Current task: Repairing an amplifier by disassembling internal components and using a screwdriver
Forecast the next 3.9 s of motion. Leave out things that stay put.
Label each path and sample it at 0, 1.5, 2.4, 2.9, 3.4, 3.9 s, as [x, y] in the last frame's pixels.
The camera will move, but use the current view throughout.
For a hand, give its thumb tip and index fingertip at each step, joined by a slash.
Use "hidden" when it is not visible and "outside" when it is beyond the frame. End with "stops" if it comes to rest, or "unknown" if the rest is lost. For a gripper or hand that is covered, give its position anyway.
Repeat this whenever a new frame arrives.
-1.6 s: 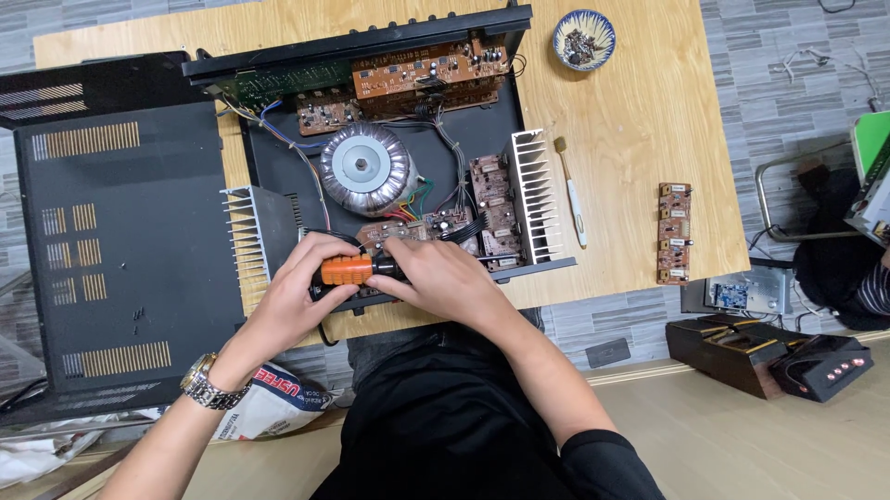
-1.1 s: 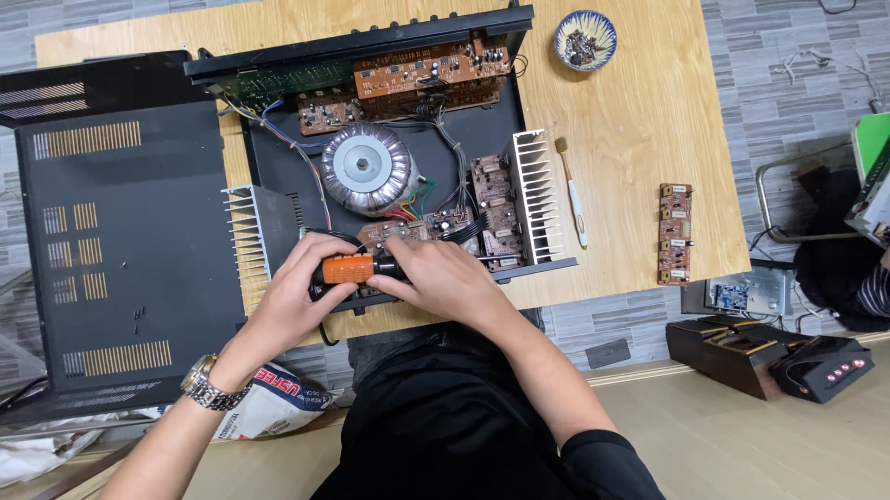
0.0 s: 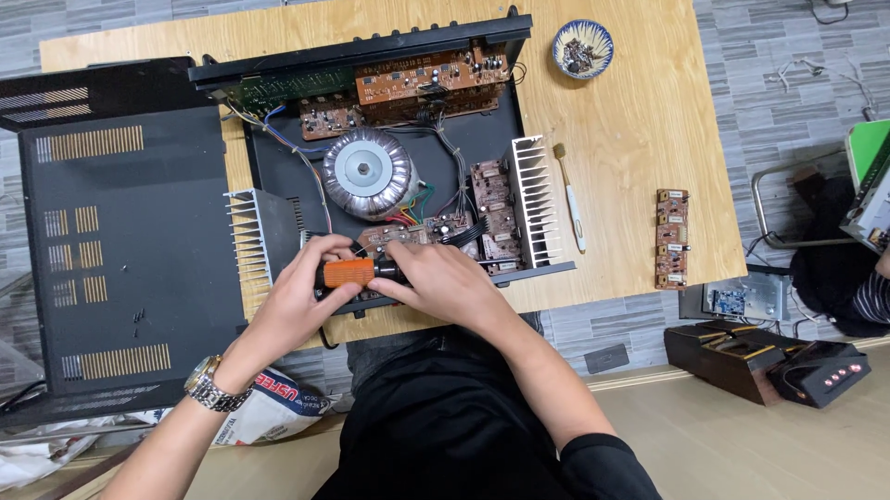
left hand: [357, 285]/[351, 244] [346, 283]/[340, 261] [347, 283]/[341, 267] [346, 279]/[341, 261] [347, 282]/[342, 263] [355, 289]/[355, 268]

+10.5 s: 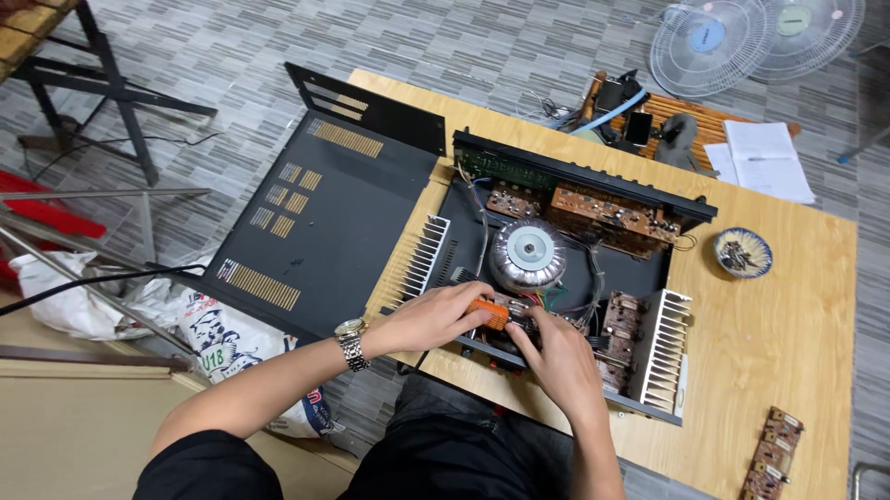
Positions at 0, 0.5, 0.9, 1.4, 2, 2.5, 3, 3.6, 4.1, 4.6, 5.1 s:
left hand: [490, 313]/[493, 297] [490, 312]/[492, 299] [490, 331]/[505, 303] [483, 326]/[497, 306] [475, 306]/[485, 302] [475, 310]/[483, 306] [479, 320]/[491, 301] [477, 325]/[486, 294] [477, 303]/[483, 304] [481, 317]/[489, 303] [482, 322]/[498, 303]

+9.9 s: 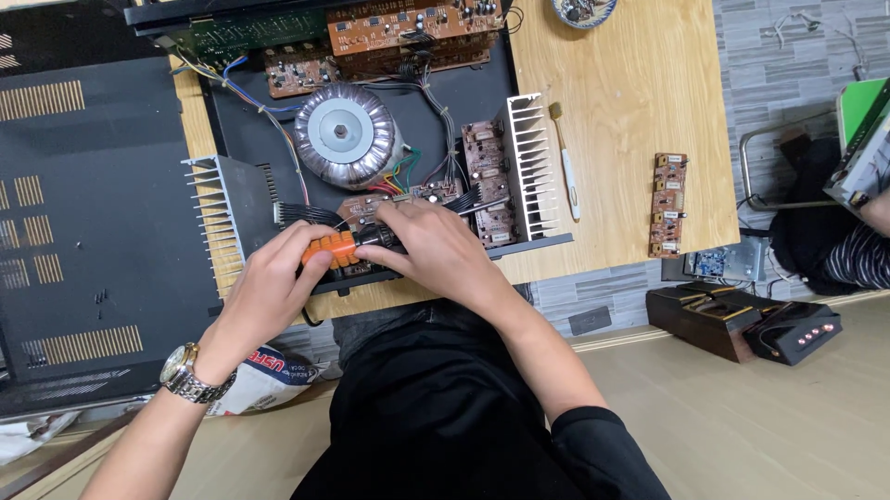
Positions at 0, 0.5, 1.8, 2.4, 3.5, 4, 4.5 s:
orange and black screwdriver: [349, 246] [349, 246] [351, 242] [349, 238] [329, 180] stops
left hand: [332, 251]/[338, 234] [328, 249]/[333, 232] [336, 265]/[332, 233] [335, 261]/[329, 228] [281, 179]/[288, 169] [283, 182]/[290, 174] [283, 183]/[292, 177]
right hand: [361, 256]/[379, 225] [360, 252]/[378, 225] [360, 257]/[378, 224] [359, 254]/[378, 221] [327, 201]/[348, 166] stops

